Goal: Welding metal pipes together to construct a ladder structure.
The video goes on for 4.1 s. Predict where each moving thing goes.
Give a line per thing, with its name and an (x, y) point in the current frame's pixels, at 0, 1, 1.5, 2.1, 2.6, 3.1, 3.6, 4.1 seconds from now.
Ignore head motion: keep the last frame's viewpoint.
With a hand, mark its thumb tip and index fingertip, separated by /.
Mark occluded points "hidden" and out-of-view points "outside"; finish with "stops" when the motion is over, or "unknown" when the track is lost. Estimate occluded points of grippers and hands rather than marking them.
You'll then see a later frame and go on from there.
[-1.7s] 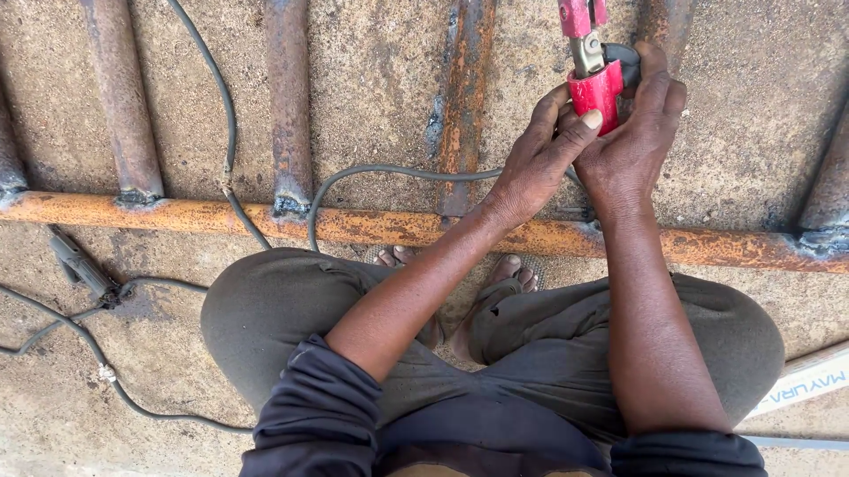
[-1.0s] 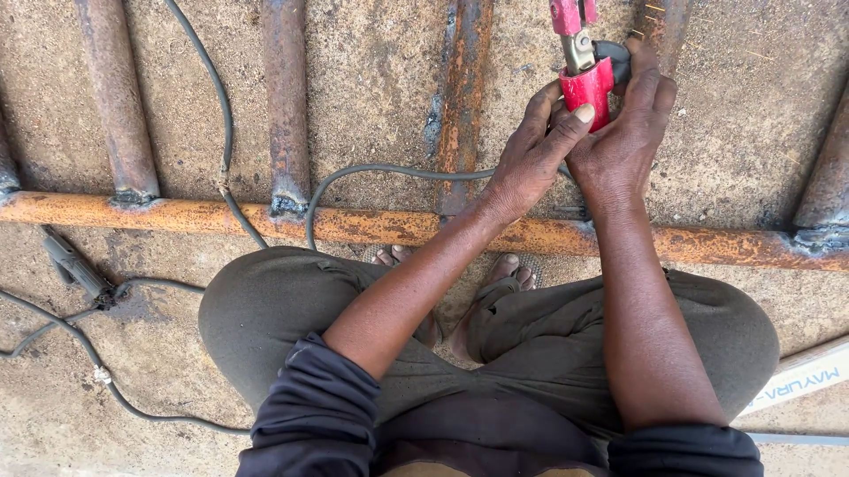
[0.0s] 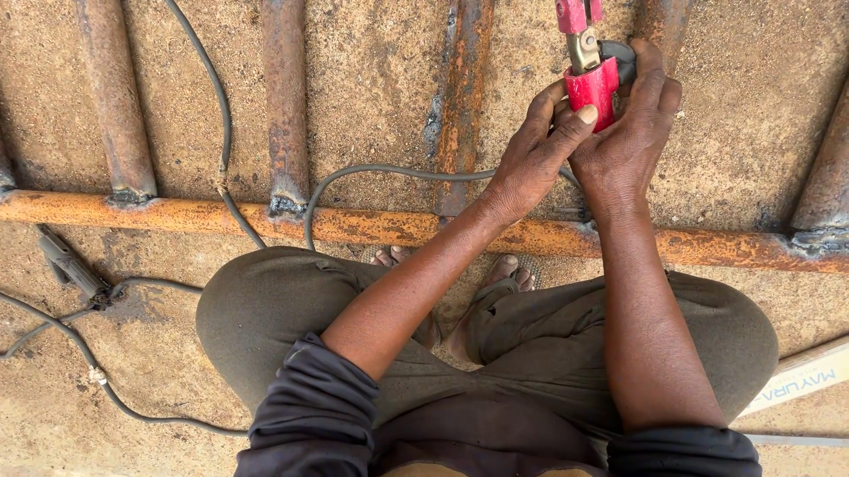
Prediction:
red welding electrode holder: (592, 87) (592, 88) (601, 87) (595, 87) (599, 89) (592, 88) (611, 88) (627, 117)
left hand: (585, 116)/(569, 79) (586, 119)/(569, 80) (592, 120)/(572, 80) (592, 119)/(570, 83) (594, 120)/(572, 82) (591, 117)/(573, 81) (597, 134)/(582, 82) (597, 143)/(586, 99)
right hand: (568, 109)/(643, 50) (565, 104)/(643, 49) (577, 110)/(652, 50) (573, 108)/(643, 49) (580, 114)/(650, 52) (573, 108)/(643, 50) (594, 108)/(644, 69) (589, 95)/(618, 116)

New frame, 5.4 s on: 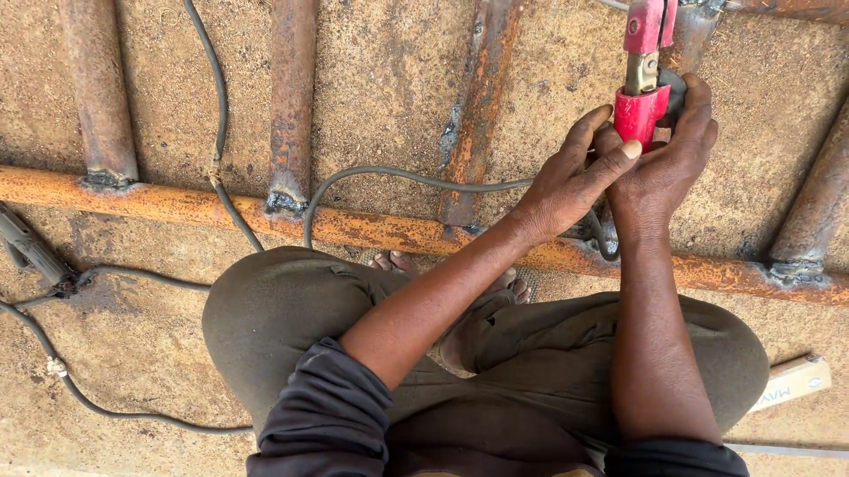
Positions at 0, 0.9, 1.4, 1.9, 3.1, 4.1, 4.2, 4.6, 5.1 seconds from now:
right hand: (617, 144)/(694, 84) (614, 134)/(688, 82) (606, 127)/(680, 79) (604, 129)/(679, 78) (612, 138)/(684, 84) stops

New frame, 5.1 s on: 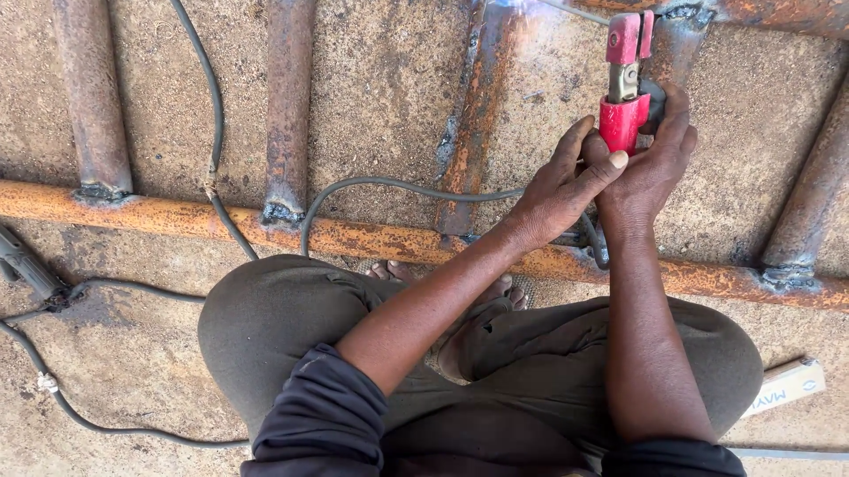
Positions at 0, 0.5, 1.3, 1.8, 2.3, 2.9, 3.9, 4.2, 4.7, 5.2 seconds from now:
red welding electrode holder: (622, 119) (621, 121) (633, 137) (632, 130) (627, 132) (638, 137) (693, 193) (745, 186) (676, 162) (683, 164)
left hand: (620, 159)/(585, 119) (620, 163)/(585, 121) (616, 175)/(585, 126) (615, 169)/(578, 131) (609, 167)/(574, 134) (608, 169)/(575, 132) (677, 190)/(660, 140) (697, 216)/(668, 171) (664, 206)/(640, 181) (654, 204)/(627, 172)
right hand: (596, 143)/(669, 92) (594, 142)/(671, 95) (610, 144)/(660, 116) (604, 136)/(648, 119) (599, 139)/(642, 123) (611, 143)/(652, 127) unknown

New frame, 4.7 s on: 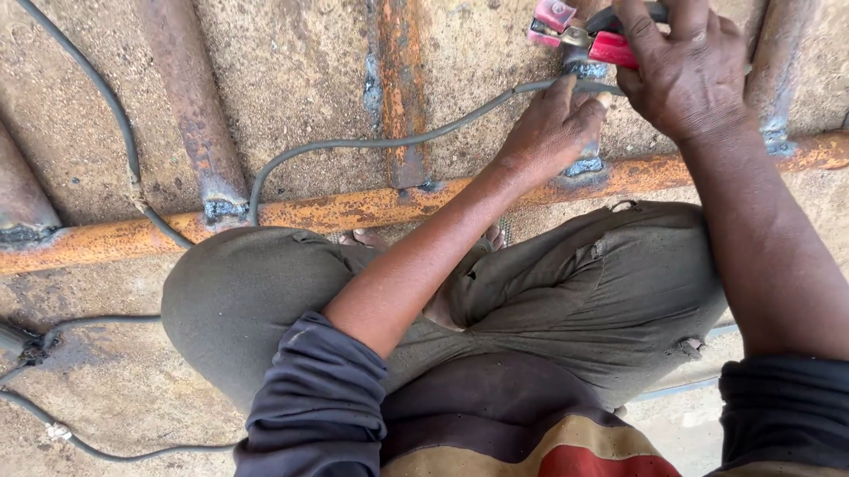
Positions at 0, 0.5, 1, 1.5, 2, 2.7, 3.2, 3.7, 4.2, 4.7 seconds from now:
red welding electrode holder: (610, 48) (617, 49) (613, 51) (619, 50) (620, 50) (623, 50) stops
left hand: (605, 102)/(580, 80) (596, 103)/(565, 73) (599, 99)/(573, 77) (601, 95)/(564, 73) stops
right hand: (629, 71)/(631, 12) (624, 75)/(630, 2) (622, 78)/(628, 7) (623, 78)/(633, 7) (624, 77)/(634, 6) (627, 77)/(640, 8) (628, 76)/(642, 6) stops

